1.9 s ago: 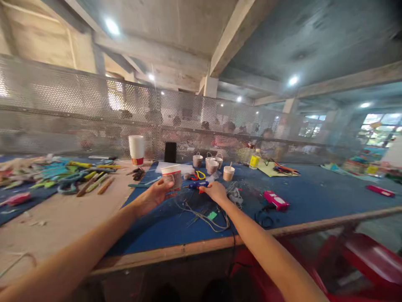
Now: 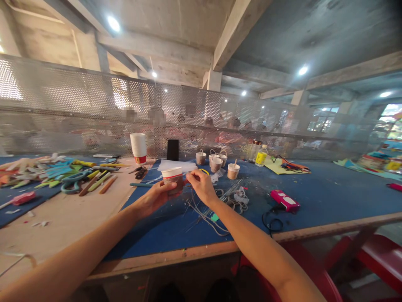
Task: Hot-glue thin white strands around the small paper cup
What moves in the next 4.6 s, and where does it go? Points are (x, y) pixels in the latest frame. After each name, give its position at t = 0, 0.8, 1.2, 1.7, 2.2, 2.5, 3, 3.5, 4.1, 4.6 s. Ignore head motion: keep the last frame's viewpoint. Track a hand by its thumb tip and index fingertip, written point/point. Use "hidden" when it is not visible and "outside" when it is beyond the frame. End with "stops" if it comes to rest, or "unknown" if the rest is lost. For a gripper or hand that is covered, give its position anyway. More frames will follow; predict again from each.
thin white strand: (197, 210) (198, 210) (199, 211) (199, 211) (199, 211) (199, 212) (200, 211) (200, 210) (199, 210) (203, 216)
right hand: (188, 174)/(188, 182) (189, 176)/(190, 183) (189, 177)/(191, 183) (190, 177)/(190, 183) (190, 178)/(191, 183) (189, 178)/(191, 183) (188, 179)/(191, 185) (186, 177)/(186, 180) (185, 179)/(186, 180) (175, 191)/(178, 193)

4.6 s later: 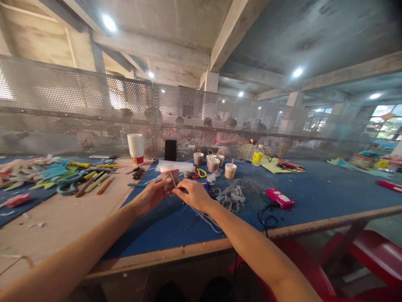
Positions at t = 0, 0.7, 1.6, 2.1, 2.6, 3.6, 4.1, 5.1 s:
blue hot glue gun: (207, 188) (199, 185) (200, 166) (193, 174) stops
thin white strand: (201, 215) (195, 212) stops
right hand: (173, 191)/(176, 193) (201, 187)/(208, 185) (198, 171)/(197, 174) (190, 181)/(190, 184) (188, 184)/(190, 181) (189, 184)/(192, 180) stops

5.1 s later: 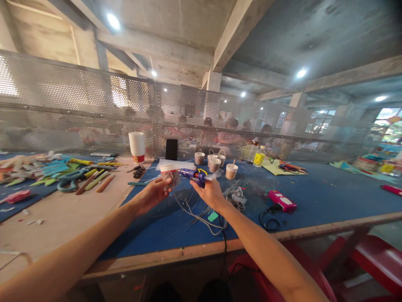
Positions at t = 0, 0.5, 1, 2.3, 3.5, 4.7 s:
blue hot glue gun: (194, 176) (194, 176) (198, 173) (194, 189) stops
right hand: (191, 182)/(194, 180) (191, 183)/(194, 181) (193, 179)/(195, 185) (189, 181)/(193, 182) (179, 176)/(181, 179) (181, 176)/(184, 179)

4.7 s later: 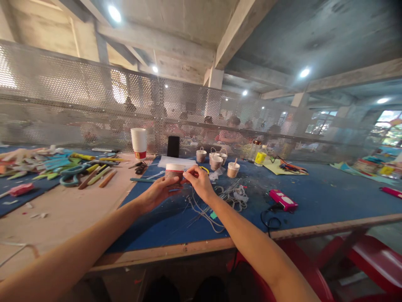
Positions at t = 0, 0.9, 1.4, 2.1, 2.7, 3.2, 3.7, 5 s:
small paper cup with red band: (175, 175) (175, 175) (175, 175) (176, 174) (176, 175) (169, 171) (168, 168) (171, 172)
blue hot glue gun: (203, 186) (203, 186) (203, 186) (203, 186) (203, 186) (203, 186) (203, 186) (199, 159)
thin white strand: (198, 209) (198, 208) (198, 208) (199, 207) (200, 208) (207, 218) (194, 210) (193, 211)
left hand: (179, 179)/(184, 176) (179, 179)/(186, 174) (179, 179)/(186, 176) (179, 178)/(185, 174) (179, 178)/(186, 176) (173, 174)/(177, 174) (171, 173)/(175, 171) (175, 178)/(176, 174)
right hand: (185, 173)/(187, 176) (185, 174)/(188, 177) (184, 174)/(188, 177) (184, 172)/(187, 176) (185, 172)/(188, 176) (175, 186)/(174, 185) (200, 177)/(203, 178) (195, 174)/(193, 176)

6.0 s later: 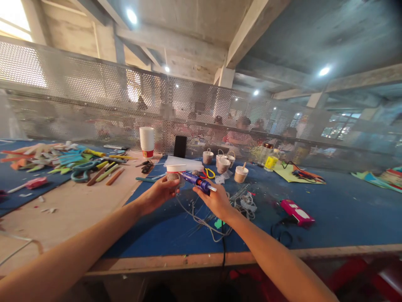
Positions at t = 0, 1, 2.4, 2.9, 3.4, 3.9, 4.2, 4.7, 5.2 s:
blue hot glue gun: (197, 182) (198, 183) (200, 182) (200, 182) (201, 181) (203, 177) (213, 170) (208, 182) hidden
right hand: (195, 188)/(198, 187) (196, 190)/(199, 189) (197, 188)/(201, 187) (198, 187)/(201, 187) (198, 187)/(202, 186) (198, 185)/(201, 189) (209, 174)/(209, 177) (208, 185)/(215, 190) (181, 188)/(189, 182)

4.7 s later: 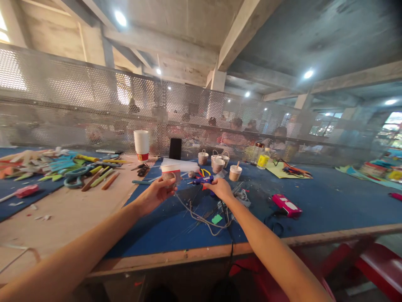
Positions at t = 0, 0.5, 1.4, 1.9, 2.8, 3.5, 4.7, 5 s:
small paper cup with red band: (171, 176) (172, 176) (175, 180) stops
left hand: (176, 182)/(175, 177) (177, 181)/(178, 177) (178, 182)/(185, 177) stops
right hand: (204, 184)/(211, 189) (178, 188)/(185, 182) (188, 174)/(190, 177) (190, 175)/(191, 178) (189, 176)/(191, 180) stops

